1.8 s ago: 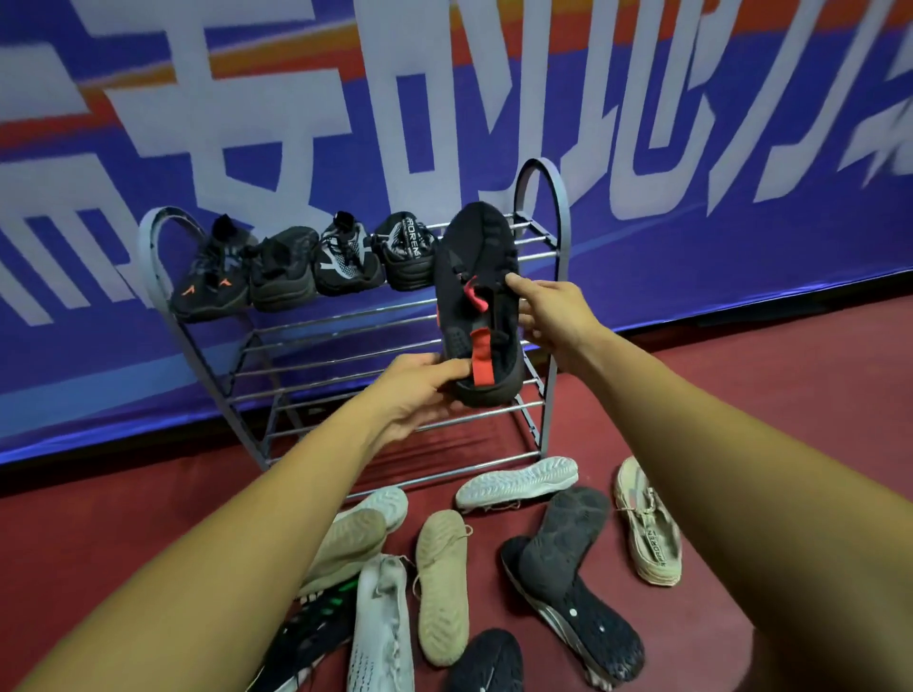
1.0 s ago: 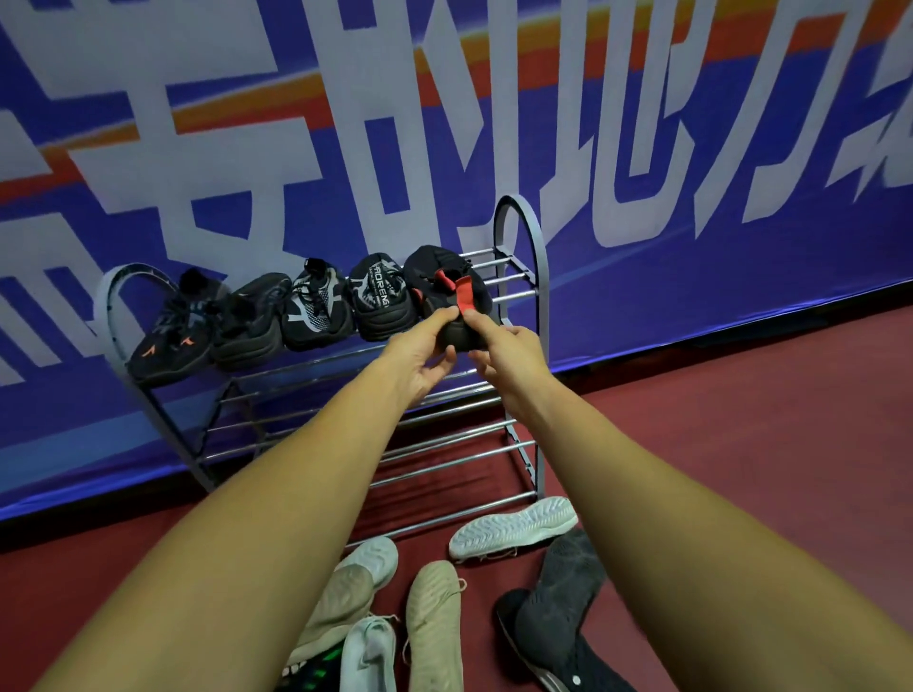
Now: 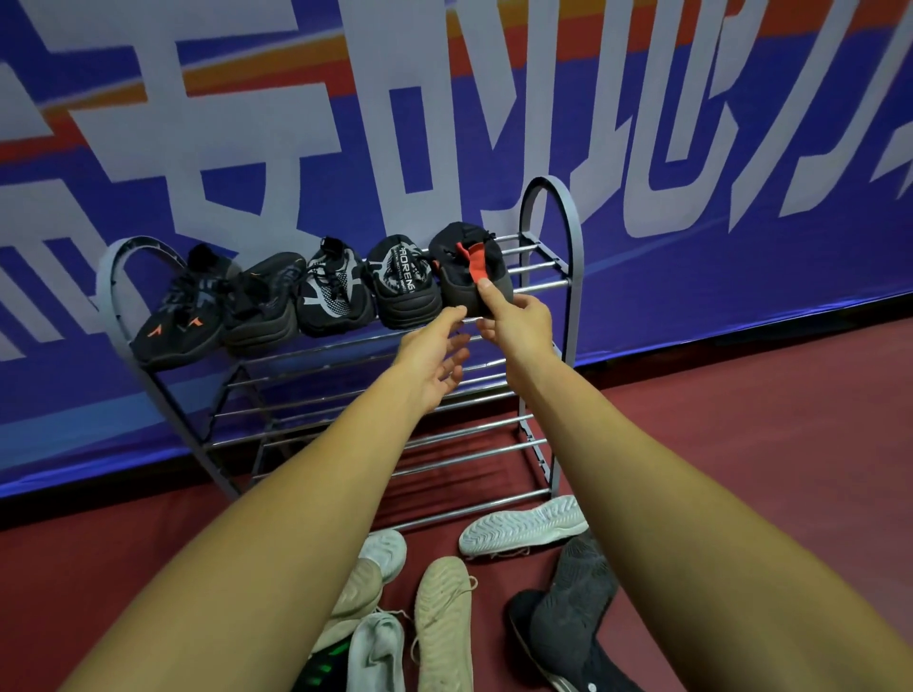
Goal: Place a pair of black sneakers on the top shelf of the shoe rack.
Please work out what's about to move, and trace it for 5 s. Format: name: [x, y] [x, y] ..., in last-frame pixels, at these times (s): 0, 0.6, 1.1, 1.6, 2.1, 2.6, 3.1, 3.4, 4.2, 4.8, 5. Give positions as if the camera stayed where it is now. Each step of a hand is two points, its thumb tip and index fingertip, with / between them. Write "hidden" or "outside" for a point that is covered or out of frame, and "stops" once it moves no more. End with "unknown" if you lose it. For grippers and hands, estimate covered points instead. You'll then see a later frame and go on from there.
black sneaker with gray sole: [573, 602] [573, 602] [573, 602] [580, 586] [580, 589] [556, 571] [533, 502] [533, 440] [466, 384] [457, 368] [456, 369]
left hand: [469, 311]/[471, 326] [455, 476]/[452, 486] [490, 603]/[480, 604] [541, 636]/[531, 626] [546, 622]/[540, 627] [528, 593]/[509, 595] [506, 559]/[510, 526] [484, 545]/[494, 492] [381, 412]/[364, 387] [400, 347]/[417, 362] [398, 338]/[421, 348]
right hand: [479, 279]/[491, 302] [487, 465]/[510, 487] [547, 617]/[561, 622] [555, 635]/[571, 636] [562, 631]/[577, 636] [547, 605]/[548, 603] [532, 558]/[559, 540] [563, 407]/[562, 438] [506, 374]/[473, 381] [496, 367]/[476, 359] [495, 367]/[465, 363]

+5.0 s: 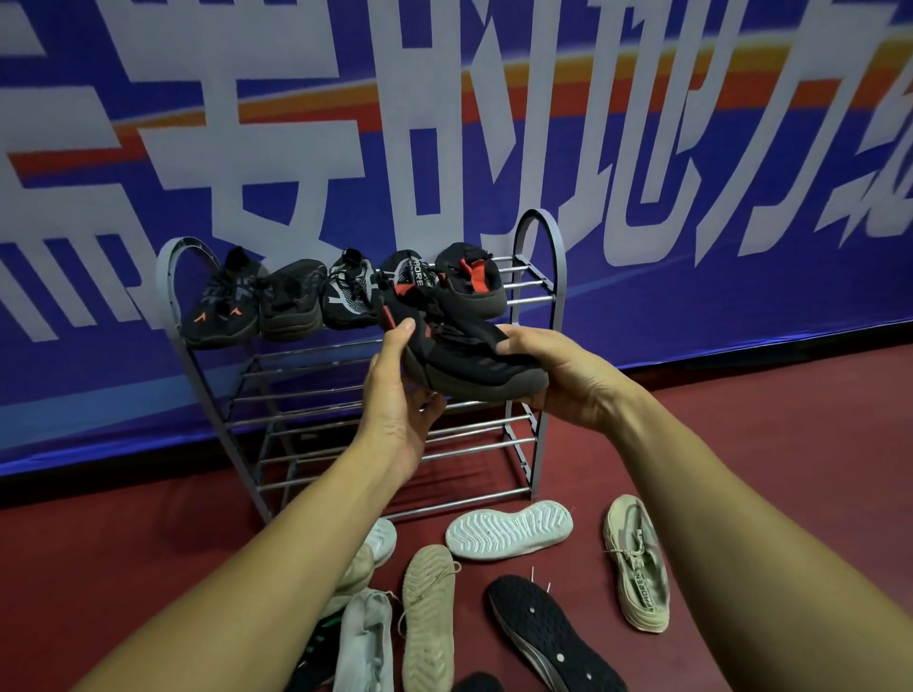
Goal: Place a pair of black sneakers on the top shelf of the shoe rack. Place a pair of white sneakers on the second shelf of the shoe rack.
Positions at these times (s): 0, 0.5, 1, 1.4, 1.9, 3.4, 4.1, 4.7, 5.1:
black sneaker with gray sole: [464, 350] [470, 292] [507, 272] [536, 260] [530, 268] [525, 283] stops
white sneaker with green heel stripe: [365, 643] [365, 643] [365, 643] [365, 643] [365, 643] [365, 643] [365, 643] [365, 643] [361, 687]
left hand: [420, 324]/[434, 337] [453, 303]/[453, 307] [520, 285]/[514, 296] [547, 292]/[538, 296] [499, 287]/[509, 323] [405, 426]/[405, 444] [346, 569]/[344, 578] [341, 648]/[329, 658] [355, 682]/[342, 673]
right hand: [492, 350]/[468, 350] [512, 291]/[505, 316] [537, 290]/[533, 297] [550, 285]/[546, 295] [545, 288]/[533, 294] [464, 431]/[466, 442] [418, 588]/[428, 601] [392, 652]/[403, 663] [384, 672]/[391, 672]

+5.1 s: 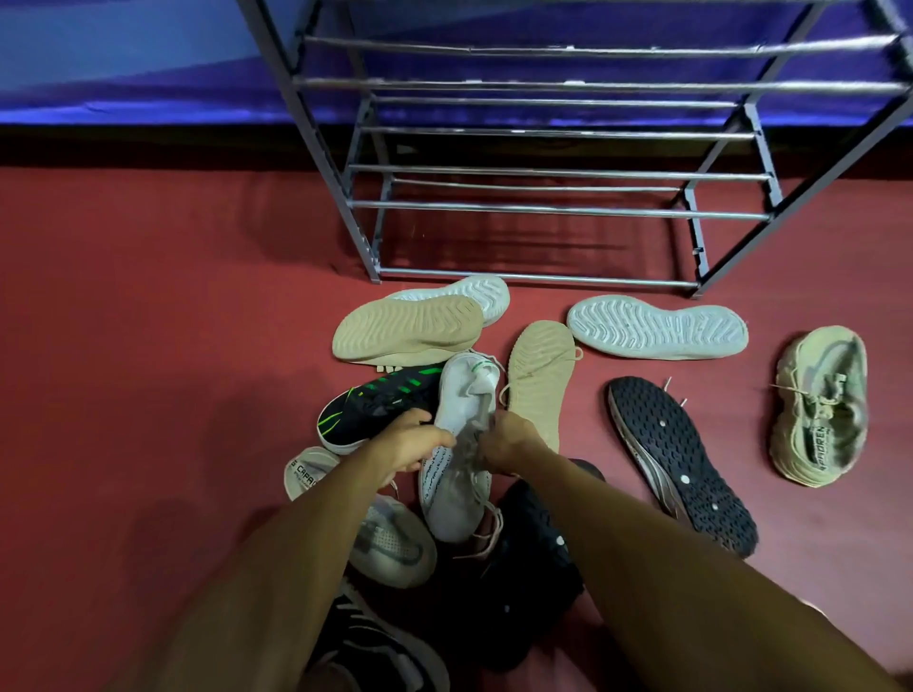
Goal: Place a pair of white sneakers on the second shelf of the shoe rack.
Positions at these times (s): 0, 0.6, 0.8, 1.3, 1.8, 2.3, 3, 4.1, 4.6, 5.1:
white sneaker with green heel stripe: [459, 445] [484, 382] [509, 377] [540, 378] [515, 354] [465, 238] [364, 101] [336, 15] outside [338, 2]
left hand: [454, 439]/[438, 422] [471, 414]/[456, 381] [461, 413]/[470, 371] [484, 367]/[494, 373] [460, 295]/[446, 301] [344, 266]/[395, 278] [340, 187]/[365, 196] [334, 56]/[341, 91] [330, 42]/[339, 71] [388, 147]/[395, 178]
right hand: [484, 437]/[488, 434] [513, 409]/[506, 398] [541, 401]/[532, 388] [580, 382]/[580, 389] [560, 342]/[572, 318] [548, 301]/[547, 308] [477, 270]/[465, 270] [360, 99]/[377, 74] [362, 96]/[375, 44] [432, 217]/[432, 190]

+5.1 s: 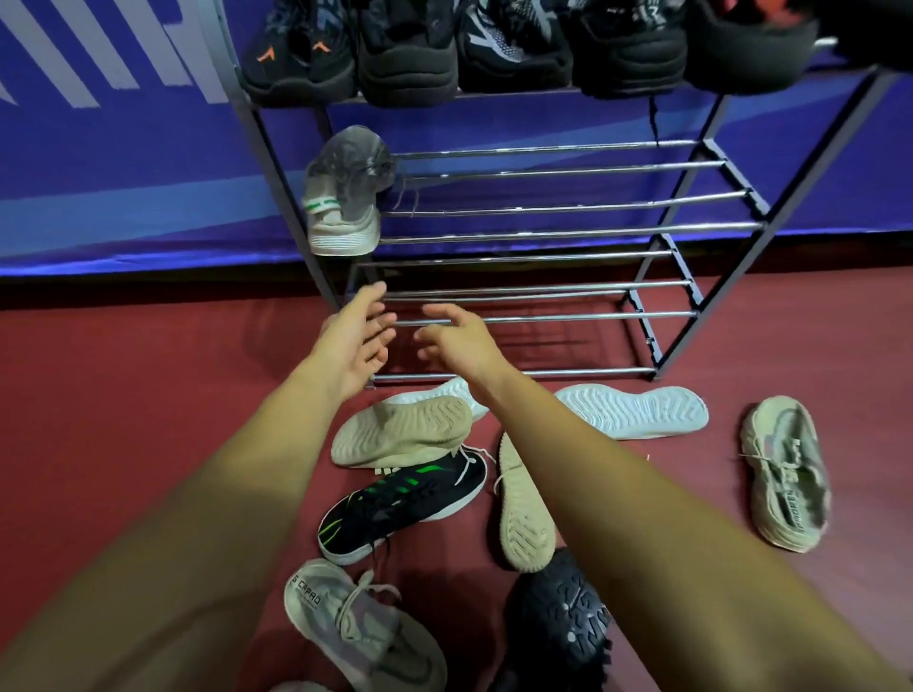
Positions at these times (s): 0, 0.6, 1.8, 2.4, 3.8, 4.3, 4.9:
white sneaker with black sole: [675, 514] [675, 514] [675, 514] [675, 514] [671, 530] [620, 477] [514, 336]
left hand: [388, 287]/[392, 308] [462, 434]/[462, 437] [504, 540]/[508, 543] [508, 542]/[513, 543] [634, 502]/[630, 509] [610, 417]/[582, 415] [515, 283]/[510, 268]
right hand: [424, 337]/[423, 314] [537, 465]/[532, 469] [602, 564]/[594, 562] [650, 536]/[637, 534] [646, 541]/[681, 523] [604, 485]/[616, 474] [508, 356]/[521, 349]

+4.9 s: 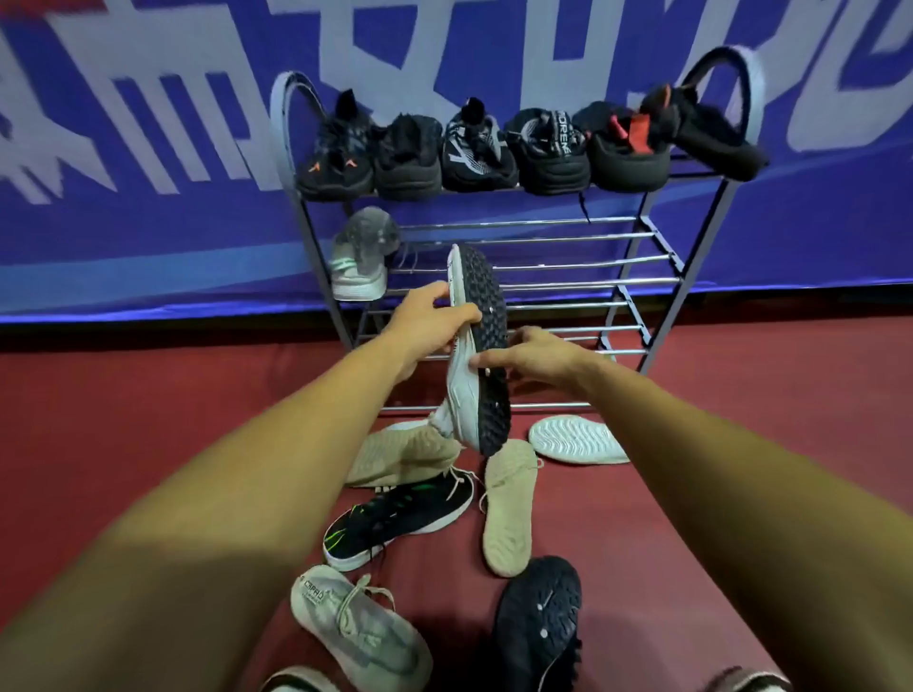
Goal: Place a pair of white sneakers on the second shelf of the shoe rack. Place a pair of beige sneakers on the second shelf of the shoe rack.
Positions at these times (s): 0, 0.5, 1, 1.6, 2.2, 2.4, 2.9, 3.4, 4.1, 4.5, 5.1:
white sneaker with black sole: [475, 350] [477, 278] [460, 257] [440, 251] [425, 256] stops
left hand: [478, 316]/[475, 306] [450, 307]/[462, 275] [422, 292]/[426, 252] [418, 293]/[418, 281] [420, 288]/[419, 295] [415, 285]/[414, 290] [410, 291]/[410, 299] [461, 350]/[461, 358] [469, 450]/[466, 459] [484, 478]/[480, 482] [506, 520]/[492, 509]
right hand: [474, 367]/[485, 364] [525, 248]/[491, 316] [498, 257]/[508, 275] [454, 266]/[450, 282] [439, 289]/[436, 282] [430, 280]/[429, 274] [433, 293]/[444, 289] [491, 381]/[496, 388] [511, 463]/[522, 474] [519, 501]/[528, 509] [511, 515]/[513, 522]

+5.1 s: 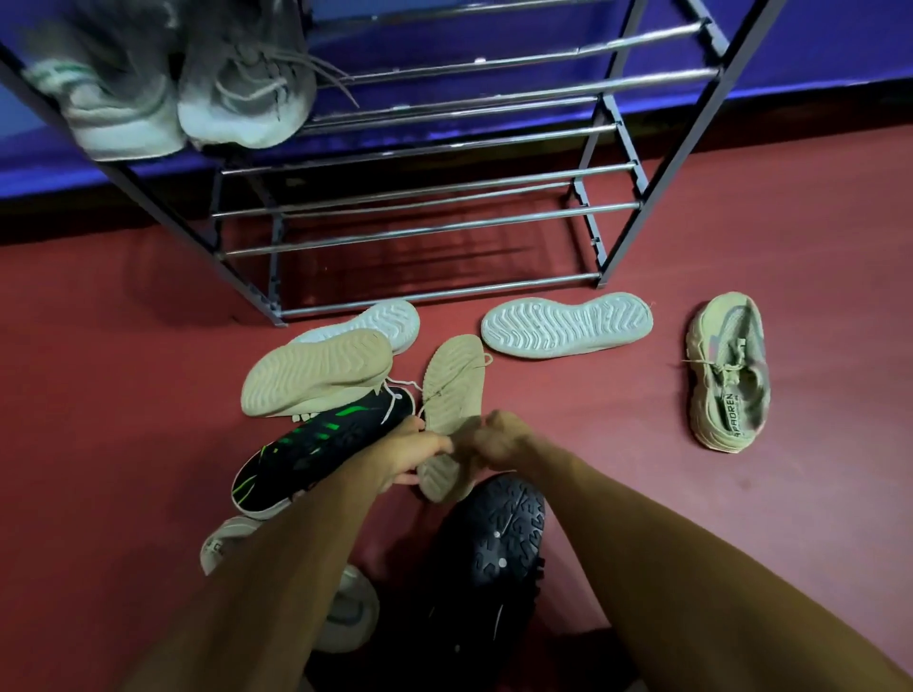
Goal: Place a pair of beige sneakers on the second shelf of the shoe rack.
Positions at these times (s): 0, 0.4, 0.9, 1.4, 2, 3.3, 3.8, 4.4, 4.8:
beige sneaker: [451, 415] [439, 404] [403, 364] [409, 330] [353, 127] [361, 43] stops
left hand: [453, 449]/[437, 433] [443, 441]/[441, 431] [412, 422]/[446, 404] [412, 369]/[434, 365] [338, 178]/[385, 176] [371, 97]/[376, 119] [355, 149]/[367, 178] [295, 362]/[290, 369] [321, 370]/[320, 380]
right hand: [457, 448]/[460, 458] [478, 433]/[463, 418] [440, 420]/[411, 399] [489, 341]/[481, 343] [366, 172]/[381, 241] [390, 137]/[401, 93] [401, 207]/[410, 175] [337, 372]/[365, 363] [356, 373]/[376, 372]

